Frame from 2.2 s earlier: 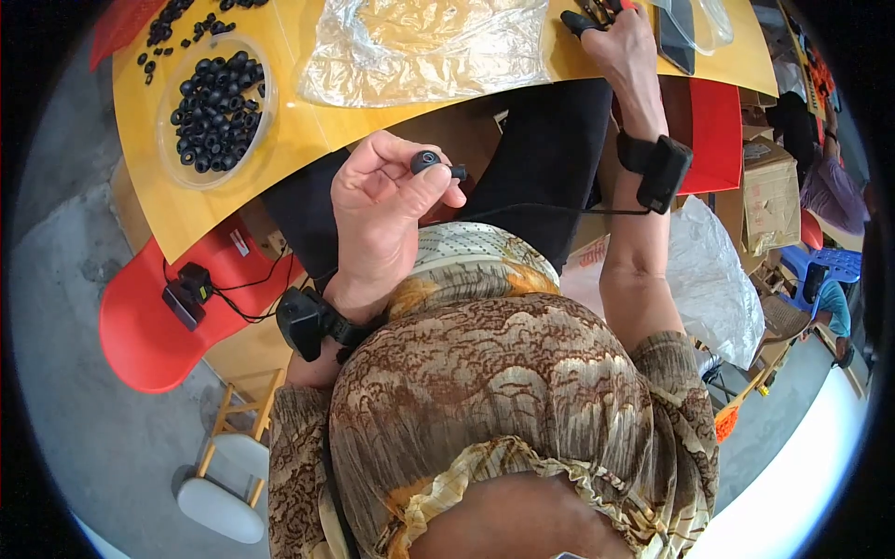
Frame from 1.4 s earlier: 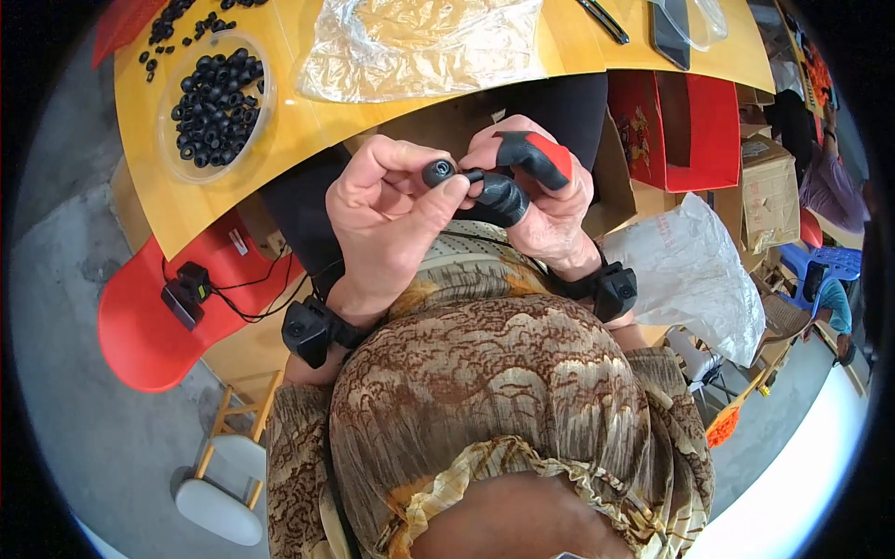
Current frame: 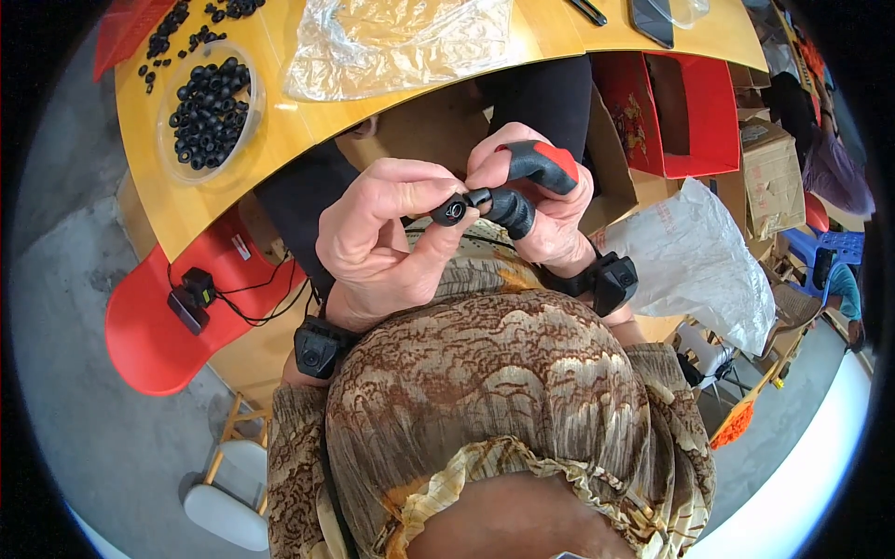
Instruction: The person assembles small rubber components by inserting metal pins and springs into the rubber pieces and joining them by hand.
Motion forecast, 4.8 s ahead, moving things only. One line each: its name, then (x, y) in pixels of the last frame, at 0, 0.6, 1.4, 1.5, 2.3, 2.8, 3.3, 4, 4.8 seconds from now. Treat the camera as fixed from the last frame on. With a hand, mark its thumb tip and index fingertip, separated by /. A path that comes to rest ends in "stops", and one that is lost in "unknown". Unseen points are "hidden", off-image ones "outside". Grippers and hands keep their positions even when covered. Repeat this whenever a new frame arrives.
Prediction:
round black rubber shell: (449, 211) (445, 192) (448, 212) (446, 210) (447, 195) (446, 197) (459, 202) stops
small black cylindrical plug: (478, 197) (476, 193) (478, 206) (477, 204) (510, 178) (499, 196) (494, 206) (482, 201) (476, 200)
left hand: (464, 213)/(445, 192) (466, 204)/(443, 176) (466, 219)/(448, 195) (464, 218)/(446, 193) (458, 211)/(455, 174) (449, 200)/(450, 176) (460, 198)/(453, 181) (448, 188)/(448, 175) (450, 190)/(451, 177)
right hand: (473, 216)/(473, 185) (473, 191)/(478, 179) (479, 221)/(479, 195) (478, 218)/(478, 193) (525, 185)/(511, 175) (492, 215)/(498, 190) (480, 226)/(488, 199) (498, 215)/(493, 189) (491, 213)/(489, 188)

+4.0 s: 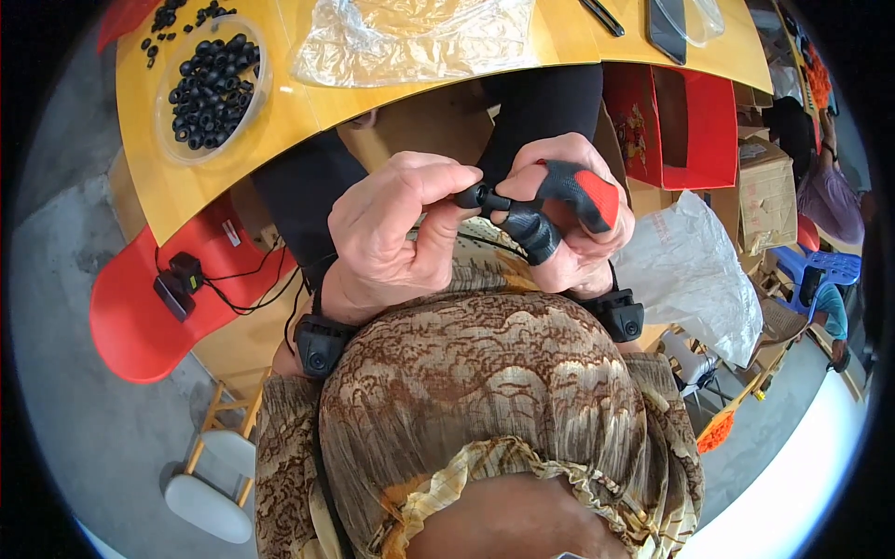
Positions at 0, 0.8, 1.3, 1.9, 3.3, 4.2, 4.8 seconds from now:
round black rubber shell: (473, 196) (469, 199) (466, 203) (462, 201) (477, 215) (481, 214) (474, 217)
left hand: (463, 188)/(466, 174) (464, 189)/(468, 176) (462, 189)/(465, 181) (461, 191)/(460, 180) (472, 203)/(473, 201) (481, 214)/(481, 202) (485, 218)/(465, 205)
right hand: (510, 218)/(509, 192) (503, 215)/(505, 191) (498, 227)/(500, 200) (494, 239)/(499, 204) (501, 227)/(504, 216) (513, 217)/(506, 210) (503, 224)/(498, 217)

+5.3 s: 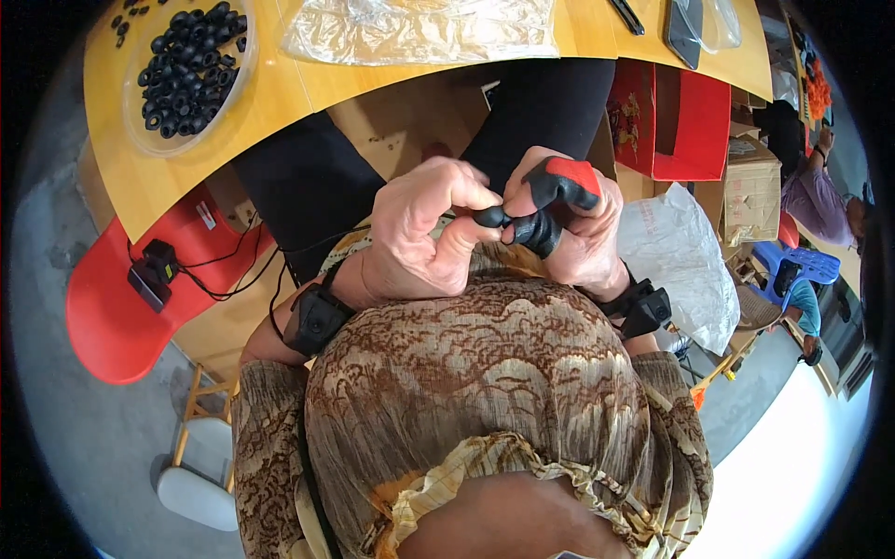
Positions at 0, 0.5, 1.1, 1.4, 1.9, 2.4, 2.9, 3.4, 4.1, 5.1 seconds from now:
round black rubber shell: (489, 217) (492, 223) (465, 217) (478, 200) (502, 172) (481, 186) (476, 195) (485, 201) hidden (477, 181)
left hand: (506, 220)/(484, 211) (508, 226)/(500, 211) (542, 268)/(547, 179) (544, 239)/(539, 196) (492, 200)/(539, 135) (492, 187)/(500, 173) (494, 198)/(491, 187) (524, 232)/(518, 183) (510, 223)/(503, 216) (475, 177)/(487, 158)
right hand: (517, 216)/(515, 213) (498, 255)/(476, 198) (468, 241)/(468, 226) (467, 231)/(469, 216) (510, 191)/(489, 190) (516, 181)/(473, 174) (535, 172)/(465, 177) (524, 211)/(474, 191) (460, 246)/(442, 228) (528, 173)/(482, 158)

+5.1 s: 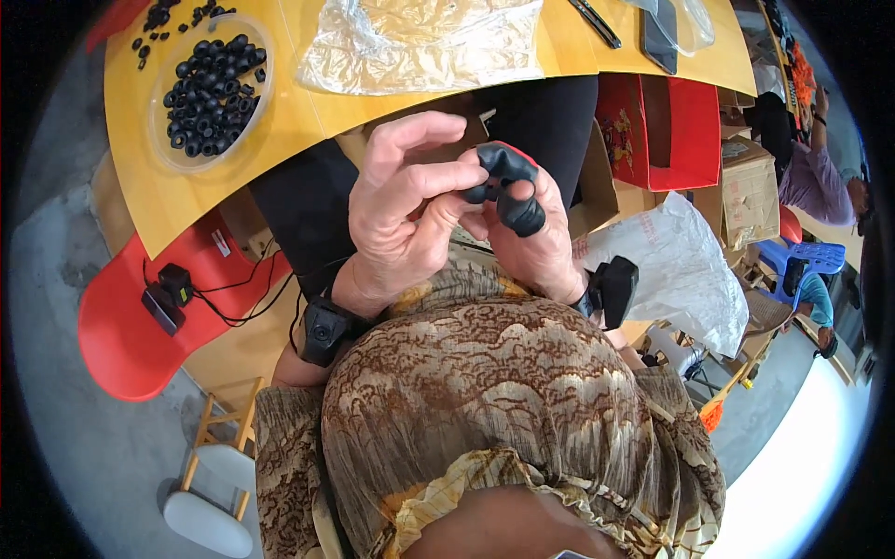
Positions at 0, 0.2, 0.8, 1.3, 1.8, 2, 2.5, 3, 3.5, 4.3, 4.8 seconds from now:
round black rubber shell: (475, 191) (477, 190) (473, 197) (494, 215) (508, 218) (511, 213) (590, 175) hidden hidden hidden hidden
clear bowl of black rubber pieces: (210, 95) (210, 95) (210, 95) (210, 95) (210, 95) (210, 95) (210, 95) (210, 95) (187, 84) (260, 75) (260, 75)
small black cylindrical plug: hidden hidden hidden hidden hidden hidden hidden hidden hidden (111, 153) (146, 102)
left hand: (474, 189)/(482, 168) (463, 182)/(479, 173) (480, 209)/(478, 175) (505, 227)/(503, 194) (518, 222)/(510, 199) (521, 215)/(512, 190) (452, 166)/(460, 128) (253, 116)/(260, 96) (237, 106)/(222, 94) (99, 163)/(91, 158) (149, 108)/(145, 98)
right hand: (520, 180)/(479, 170) (483, 210)/(493, 179) (481, 215)/(494, 186) (541, 220)/(477, 195) (546, 210)/(484, 204) (553, 201)/(487, 204) (621, 176)/(574, 170) (595, 169)/(581, 163) (541, 38)/(541, 22) (440, 17)/outside (442, 46)/(440, 29)

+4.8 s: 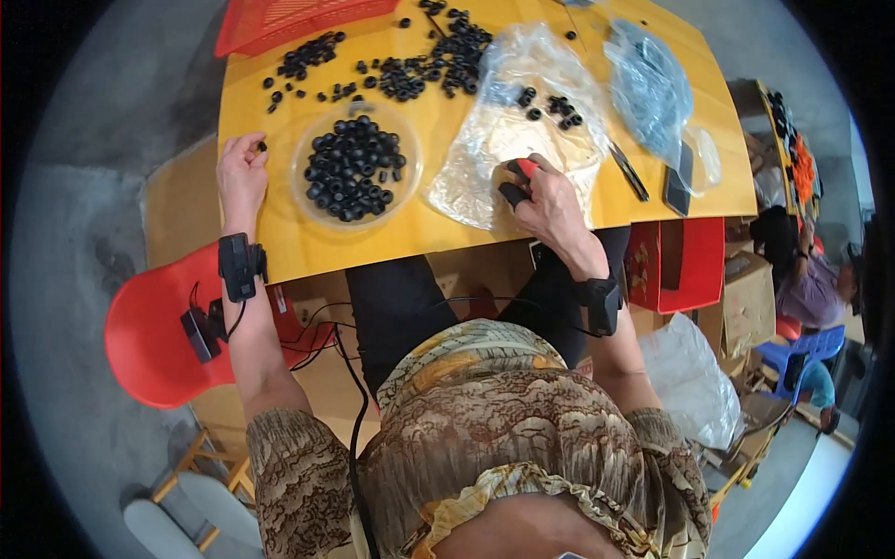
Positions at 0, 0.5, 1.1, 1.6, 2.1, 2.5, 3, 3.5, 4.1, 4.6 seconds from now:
clear plastic bag with small parts: (526, 131) (526, 131) (526, 131) (526, 131) (539, 147) (542, 120) (543, 131) (527, 140) (524, 138) (518, 144)
small black cylindrical plug: (262, 145) (300, 130) (375, 108) hidden hidden hidden hidden (479, 173) (489, 171) hidden
left hand: (263, 152)/(262, 142) (312, 110)/(315, 107) (364, 113)/(369, 108) (499, 149)/(507, 144) (469, 158)/(474, 152) (466, 165)/(468, 161) (484, 175)/(487, 169) (478, 168)/(485, 164) (486, 171)/(490, 167) (483, 153)/(488, 139)
right hand: (513, 190)/(513, 176) (512, 214)/(512, 199) (434, 195)/(432, 173) (487, 236)/(486, 207) (491, 230)/(489, 210) (531, 166)/(534, 154) (509, 200)/(509, 181) (552, 174)/(555, 162) (560, 148)/(562, 139) (549, 198)/(549, 185)

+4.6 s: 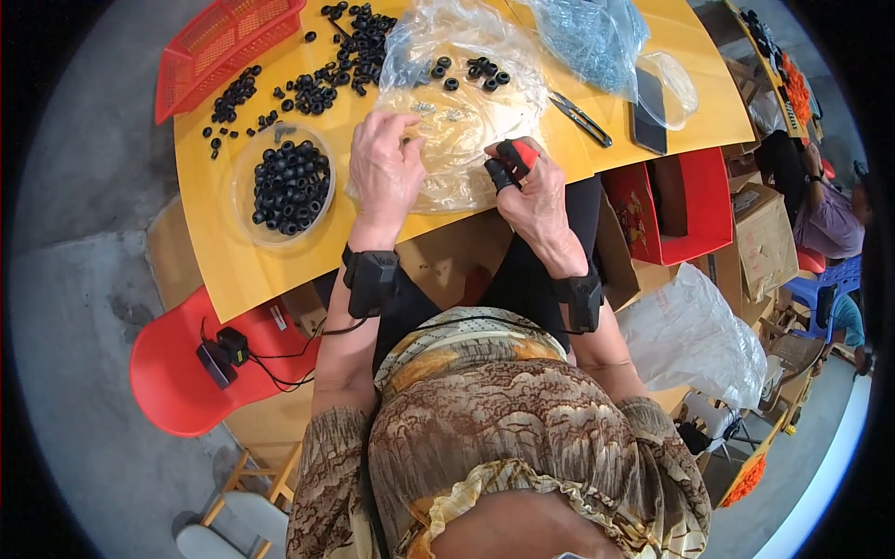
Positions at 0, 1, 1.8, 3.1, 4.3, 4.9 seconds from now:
round black rubber shell: (450, 84) (455, 157) (432, 251) (437, 249) (414, 256) (420, 257)
small metal spring: hidden (493, 180) (474, 251) hidden (417, 254) (422, 255)
left hand: (416, 139)/(416, 124) (458, 154)/(459, 140) (428, 267)/(434, 232) (444, 256)/(444, 242) (403, 257)/(419, 251) (412, 261)/(424, 255)
right hand: (498, 169)/(493, 155) (494, 202)/(497, 186) (472, 270)/(481, 243) (465, 283)/(452, 247) (522, 102)/(527, 95) (465, 94)/(464, 83)

